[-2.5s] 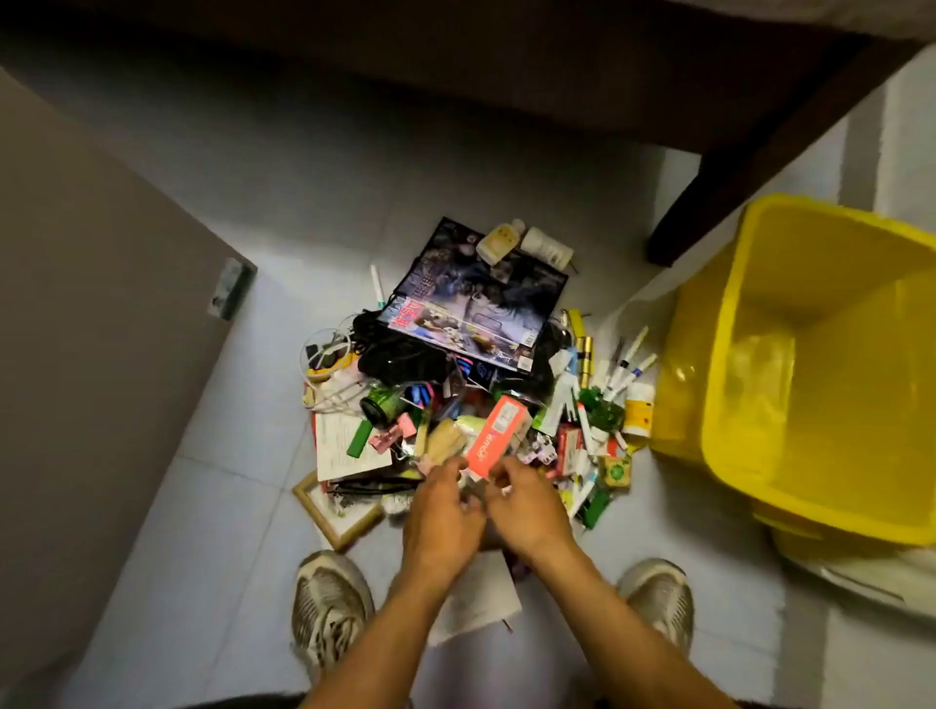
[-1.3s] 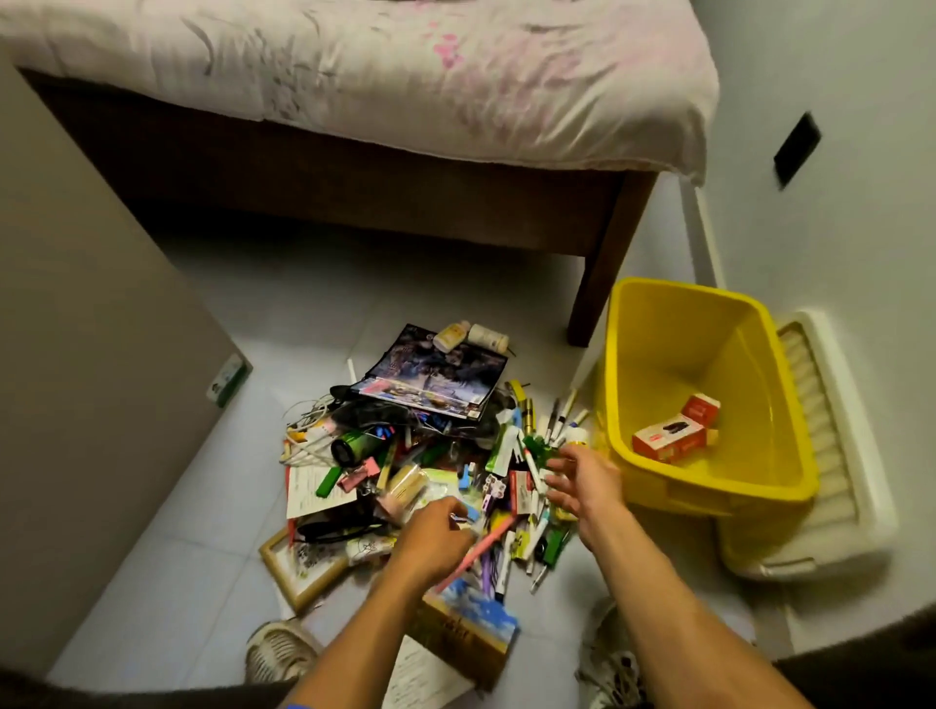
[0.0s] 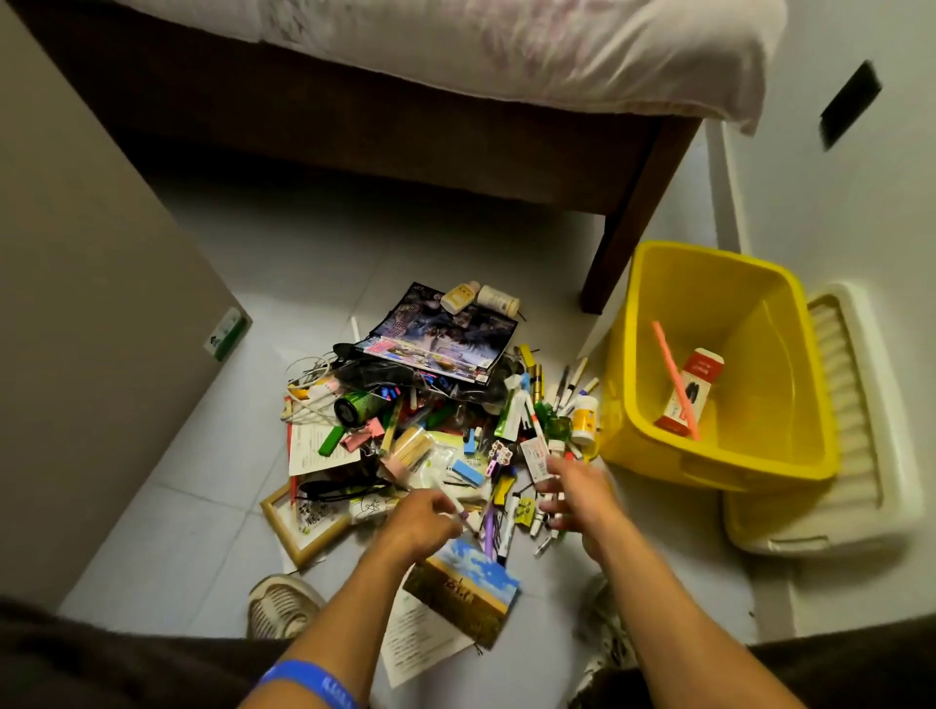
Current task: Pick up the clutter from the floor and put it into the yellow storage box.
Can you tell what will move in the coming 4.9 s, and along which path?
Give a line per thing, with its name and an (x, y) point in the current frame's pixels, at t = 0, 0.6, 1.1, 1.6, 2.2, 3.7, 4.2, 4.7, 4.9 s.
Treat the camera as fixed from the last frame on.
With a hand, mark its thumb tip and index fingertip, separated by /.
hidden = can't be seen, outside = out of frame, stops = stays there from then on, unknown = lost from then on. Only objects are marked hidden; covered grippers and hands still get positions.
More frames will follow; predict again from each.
booklet with sky and field cover: (462, 589) (476, 587) (700, 331) (702, 373) stops
glossy illustrated magazines: (442, 335) (442, 335) (442, 335) (442, 335) (444, 328) (483, 438) (484, 435) (456, 343) (450, 351)
left hand: (459, 531)/(457, 516) (426, 539)/(438, 531) (406, 477)/(414, 468) (432, 480)/(438, 470) (403, 496)/(411, 488) (416, 458)/(417, 441) (395, 467)/(391, 452) (383, 366)/(388, 375) (432, 401)/(415, 379)
right hand: (541, 470)/(539, 484) (501, 570)/(508, 568) (587, 397)/(580, 405) (476, 402)/(486, 379) (472, 376)/(468, 365) (522, 464)/(525, 455) (538, 457)/(534, 462) (517, 380)/(507, 381) (514, 383)/(504, 373)

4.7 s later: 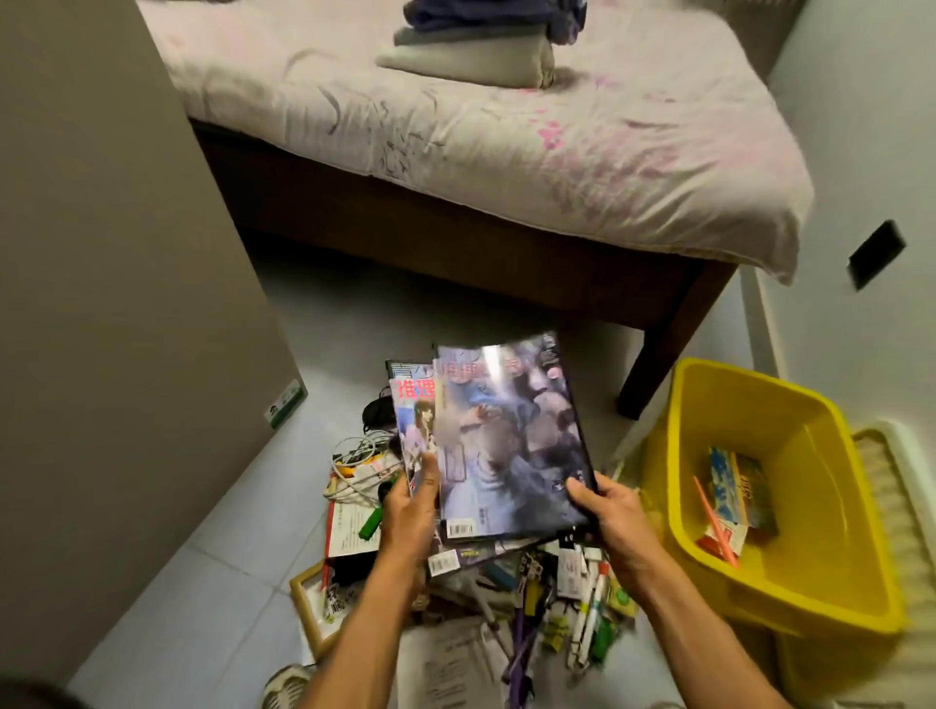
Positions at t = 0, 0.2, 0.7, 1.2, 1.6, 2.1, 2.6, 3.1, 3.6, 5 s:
glossy illustrated magazines: (505, 441) (499, 449) (675, 424) (741, 493) (728, 510) stops
small yellow and green box: (619, 596) (619, 596) (619, 596) (619, 596) (619, 596) (652, 571) (704, 531) (699, 490) (699, 490) hidden
pair of white markers: (588, 614) (588, 614) (588, 614) (588, 614) (588, 614) (588, 614) (579, 609) (603, 495) (702, 500) (687, 493)
black and white pens: (547, 651) (547, 651) (547, 651) (547, 651) (547, 651) (547, 651) (547, 651) (547, 651) (547, 651) (533, 628)
left hand: (441, 459)/(440, 467) (484, 499)/(466, 474) (588, 476)/(588, 475) (532, 541)/(538, 536) (524, 601)/(525, 594) (575, 610)/(576, 594) (593, 628)/(585, 599) (653, 515)/(650, 512) (586, 570)/(586, 560) (531, 647)/(522, 612)
right hand: (563, 485)/(553, 486) (561, 489)/(551, 477) (748, 407)/(756, 422) (788, 530)/(780, 523) (697, 526)/(688, 505) (611, 620)/(610, 565) (683, 545)/(711, 520) (658, 527)/(658, 500) (723, 515)/(733, 495) (611, 650)/(601, 642)

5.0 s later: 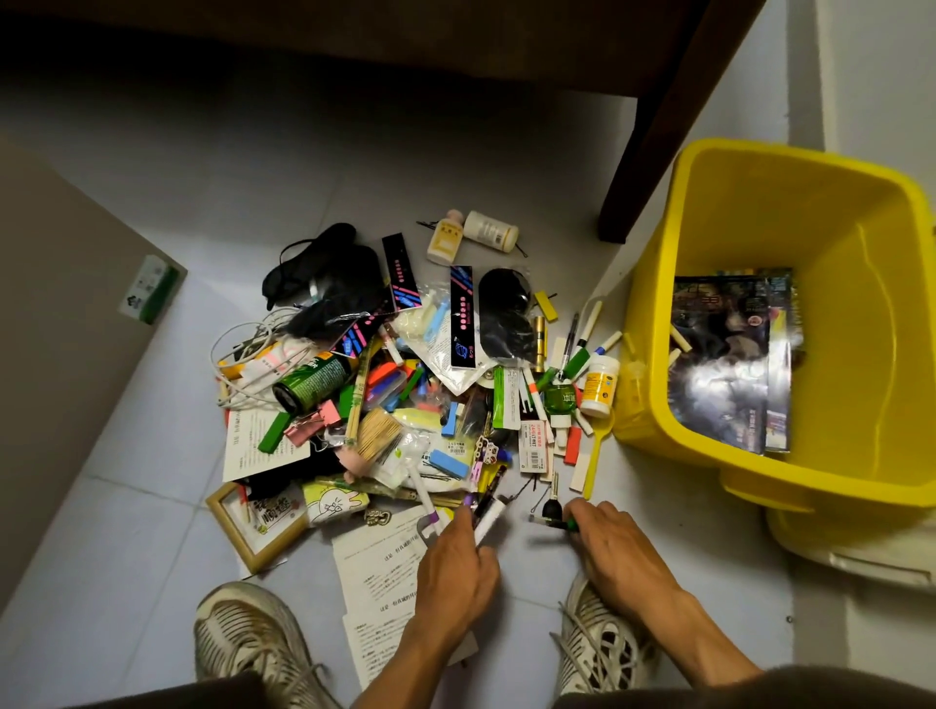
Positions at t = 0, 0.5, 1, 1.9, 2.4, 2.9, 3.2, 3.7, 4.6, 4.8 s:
black and white pens: (488, 516) (545, 432) (746, 316) hidden hidden hidden hidden hidden hidden hidden
green block and thin pen: (565, 523) (657, 473) (803, 378) hidden hidden hidden hidden hidden hidden hidden
purple pen: hidden hidden hidden (468, 501) (451, 480) (736, 352) (687, 357) hidden hidden hidden
yellow binder clips: (541, 698) (541, 698) (541, 698) (490, 544) (535, 507) outside hidden hidden hidden hidden
yellow plastic spoon with small blocks: (595, 453) (595, 453) (595, 453) (595, 453) (595, 453) (595, 453) (595, 453) (581, 440) (541, 460) (512, 484)
left hand: (484, 540)/(475, 501) (580, 465)/(596, 432) (539, 432)/(539, 411) (446, 535)/(438, 525) (451, 512)/(454, 528) (725, 294)/(723, 319) (521, 443)/(530, 444) (502, 512)/(506, 477) (488, 496)/(489, 494) (472, 515)/(463, 511)
right hand: (577, 531)/(565, 525) (652, 462)/(661, 439) (681, 445)/(679, 409) (496, 546)/(507, 545) (541, 497)/(550, 506) (815, 372)/(849, 334) (618, 450)/(622, 435) (562, 452)/(590, 438) (534, 478)/(543, 479) (520, 507)/(527, 489)

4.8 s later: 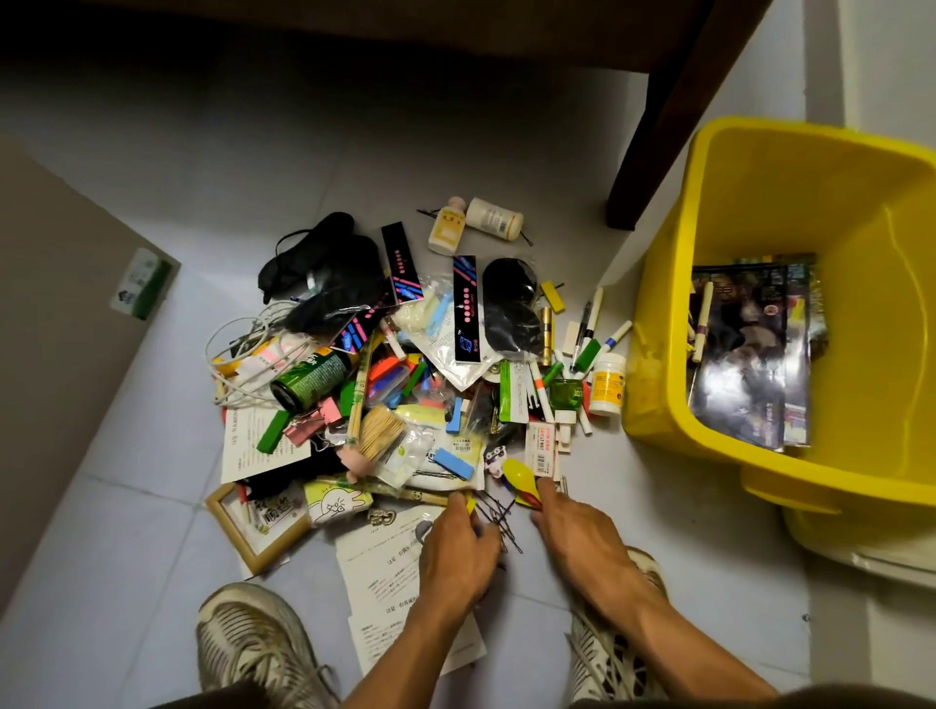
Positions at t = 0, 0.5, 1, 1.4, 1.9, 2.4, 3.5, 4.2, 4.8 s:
yellow plastic spoon with small blocks: (521, 479) (523, 484) (515, 455) (698, 387) (750, 338) (729, 319) stops
long wrapped wooden stick: (412, 496) (408, 494) (455, 557) (616, 464) (723, 342) hidden hidden hidden hidden
small green bottle bunched with packet and pens: (543, 393) (543, 393) (543, 393) (543, 393) (543, 393) (543, 393) (526, 406) (757, 321) (716, 316)
left hand: (480, 513)/(471, 509) (427, 494)/(414, 510) (482, 563)/(473, 568) (618, 474)/(626, 475) (632, 357)/(622, 346) (495, 434)/(486, 412) (508, 416)/(526, 374) (765, 297)/(745, 269) (464, 423)/(480, 410)
right hand: (529, 504)/(537, 485) (510, 499)/(509, 498) (506, 468)/(499, 476) (708, 413)/(684, 428) (833, 338)/(792, 331) (580, 401)/(571, 385) (515, 455)/(521, 387) (794, 356)/(863, 294) (575, 463)/(563, 413)

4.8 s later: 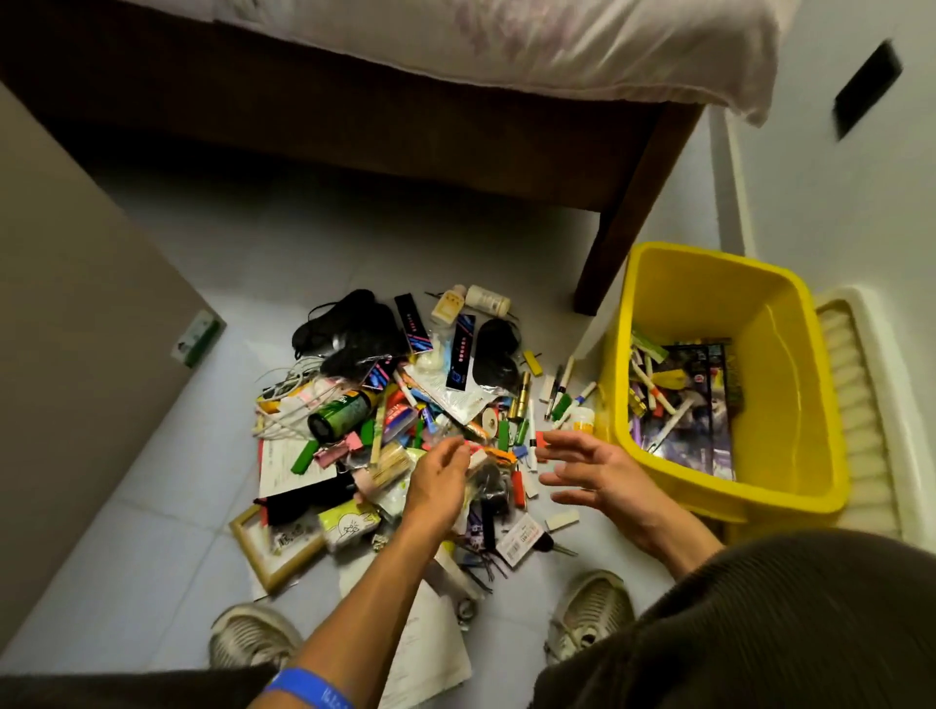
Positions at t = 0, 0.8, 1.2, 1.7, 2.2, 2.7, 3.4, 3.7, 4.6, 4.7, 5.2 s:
clear packet bunched with clip and red block: (494, 494) (505, 480) (499, 481) (561, 421) (690, 406) (675, 390) stops
small red and white staple box: (519, 539) (519, 539) (519, 539) (519, 539) (519, 539) (519, 539) (483, 520) (471, 514) (488, 512) (490, 511) (499, 510)
light blue block: (449, 490) (449, 490) (449, 490) (449, 490) (449, 490) (449, 490) (449, 490) (451, 488) (455, 482) (452, 480) (515, 430)
black-headed key: (547, 542) (547, 542) (547, 542) (547, 542) (547, 542) (547, 542) hidden hidden hidden hidden (556, 480)
black block: hidden hidden hidden hidden hidden hidden hidden (501, 495) (493, 485) (494, 486) (557, 443)
left hand: (465, 444)/(477, 436) (509, 492)/(492, 440) (499, 483)/(501, 450) (566, 420)/(578, 376) (619, 379)/(622, 335) (489, 484)/(494, 455) (517, 529)/(511, 491) (467, 513)/(478, 501) (457, 488)/(444, 489) (456, 487)/(446, 497) (514, 440)/(520, 456)
right hand: (549, 472)/(540, 436) (501, 508)/(521, 448) (495, 507)/(493, 460) (574, 449)/(574, 396) (708, 403)/(726, 384) (578, 444)/(571, 413) (527, 531)/(520, 506) (517, 527)/(528, 523) (494, 496)/(501, 479) (497, 499)/(502, 480) (567, 446)/(546, 425)

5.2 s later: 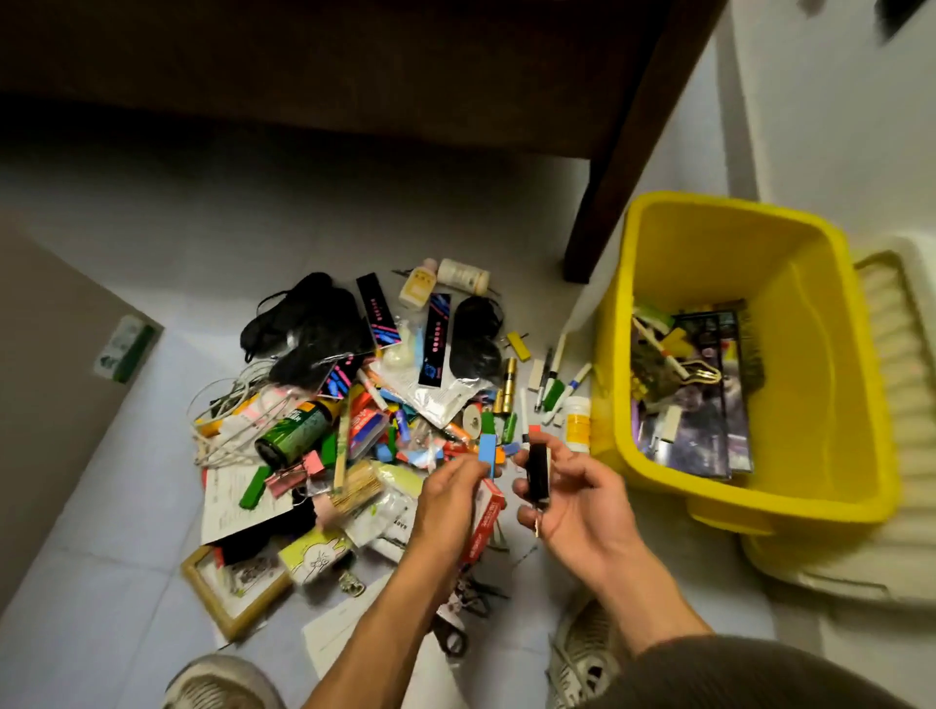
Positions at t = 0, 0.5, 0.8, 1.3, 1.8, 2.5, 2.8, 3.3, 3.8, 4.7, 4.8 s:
small red and white staple box: (484, 523) (659, 401) stops
packaged black eye masks: (407, 341) (407, 341) (407, 341) (425, 341) (397, 354) (429, 379) (612, 364) (749, 295) (680, 344) stops
white pill bottle with yellow label: (576, 424) (576, 424) (576, 424) (576, 424) (576, 424) (576, 424) (576, 424) (576, 424) (576, 424) (523, 451) (524, 455)
left hand: (487, 463)/(495, 481) (611, 363)/(633, 375) (475, 412)/(486, 406) (393, 384)/(387, 359) (357, 395)/(344, 338) (412, 448)/(428, 369) (620, 489)/(637, 397) (615, 419)/(602, 368) (427, 494)/(414, 442) (514, 420)/(510, 405) (507, 422)/(500, 410)
right hand: (550, 467)/(524, 442) (730, 398)/(721, 370) (578, 392)/(559, 360) (443, 365)/(471, 339) (430, 388)/(455, 336) (458, 384)/(423, 389) (608, 407)/(576, 390) (803, 326)/(805, 314) (608, 413)/(601, 388) (507, 457)/(523, 417) (500, 463)/(512, 427)

